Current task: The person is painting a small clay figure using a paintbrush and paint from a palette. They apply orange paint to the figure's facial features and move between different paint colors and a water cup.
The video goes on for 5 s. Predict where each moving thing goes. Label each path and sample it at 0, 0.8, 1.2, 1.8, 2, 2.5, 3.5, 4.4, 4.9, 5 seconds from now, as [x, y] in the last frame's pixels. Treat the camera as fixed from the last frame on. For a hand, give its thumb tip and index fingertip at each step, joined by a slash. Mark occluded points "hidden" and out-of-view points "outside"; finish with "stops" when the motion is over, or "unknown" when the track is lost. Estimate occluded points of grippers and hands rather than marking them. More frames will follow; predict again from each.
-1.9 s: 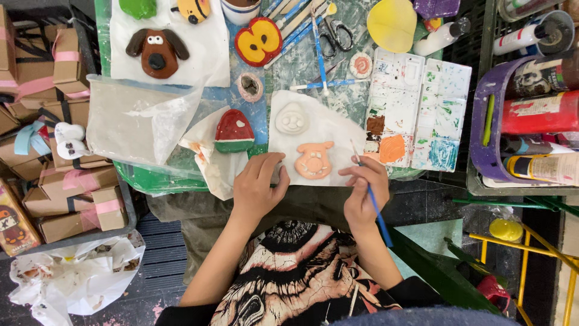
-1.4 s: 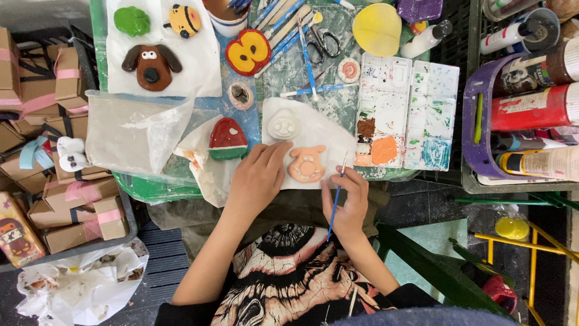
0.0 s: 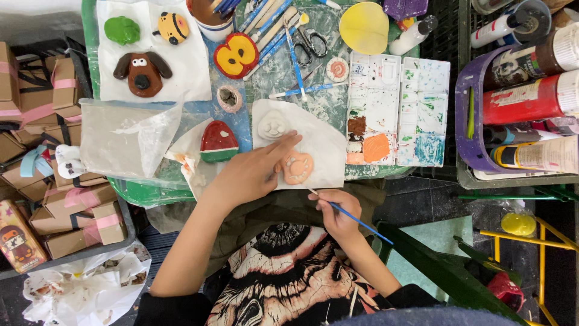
thin blue paintbrush: [350, 216] [343, 211] [346, 210] [375, 199] [420, 181] [410, 171] [412, 190] [353, 194] stops
left hand: [273, 176]/[297, 135] [280, 188]/[278, 144] [281, 189]/[275, 145] stops
right hand: [321, 196]/[323, 194] [318, 192]/[315, 189] [323, 190]/[320, 188] [351, 181]/[346, 179] [398, 164]/[389, 164] [385, 158]/[383, 161] [394, 173]/[388, 172] [330, 182]/[327, 182] stops

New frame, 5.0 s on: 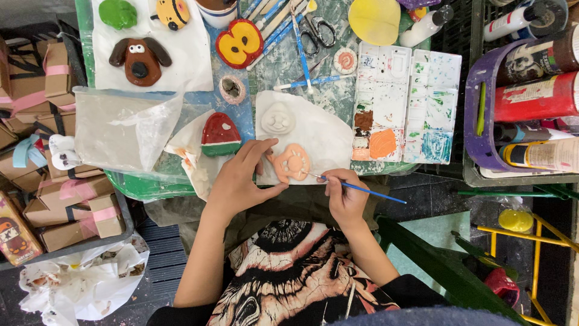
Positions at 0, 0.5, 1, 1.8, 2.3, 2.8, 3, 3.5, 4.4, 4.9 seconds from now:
thin blue paintbrush: [356, 187] [357, 185] [355, 188] [343, 206] [339, 209] [346, 205] stops
right hand: [332, 175]/[330, 175] [334, 174]/[331, 175] [329, 176]/[327, 176] [314, 189]/[317, 188] [311, 191]/[316, 188] [319, 186]/[322, 185] [319, 186]/[318, 185] stops

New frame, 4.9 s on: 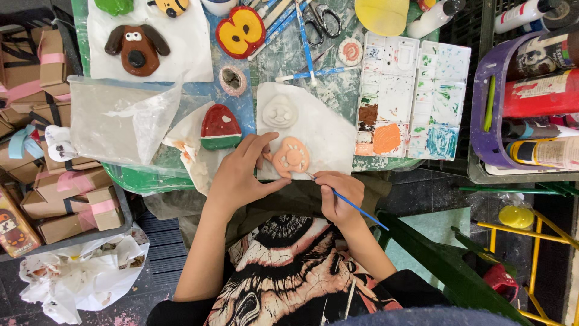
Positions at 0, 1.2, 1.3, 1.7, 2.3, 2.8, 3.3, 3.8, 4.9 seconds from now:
thin blue paintbrush: [346, 201] [337, 208] [334, 208] [328, 206] [330, 206] [338, 199] [352, 186] stops
right hand: [322, 180]/[320, 179] [312, 187]/[313, 183] [310, 186]/[311, 183] [303, 185]/[305, 182] [304, 180]/[308, 177] [313, 176]/[315, 174] [328, 169]/[321, 169] stops

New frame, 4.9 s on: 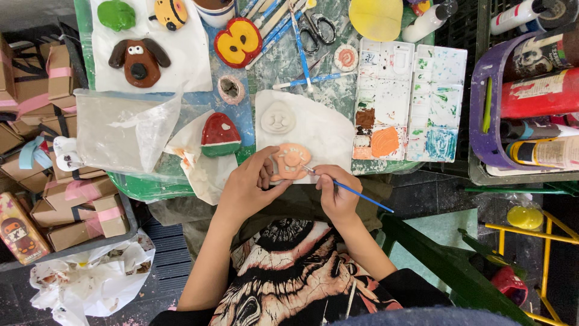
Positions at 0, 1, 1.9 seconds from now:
thin blue paintbrush: [348, 188] [416, 170] [410, 183]
right hand: [327, 171]/[320, 171] [394, 155]/[390, 157] [382, 166]/[376, 166]

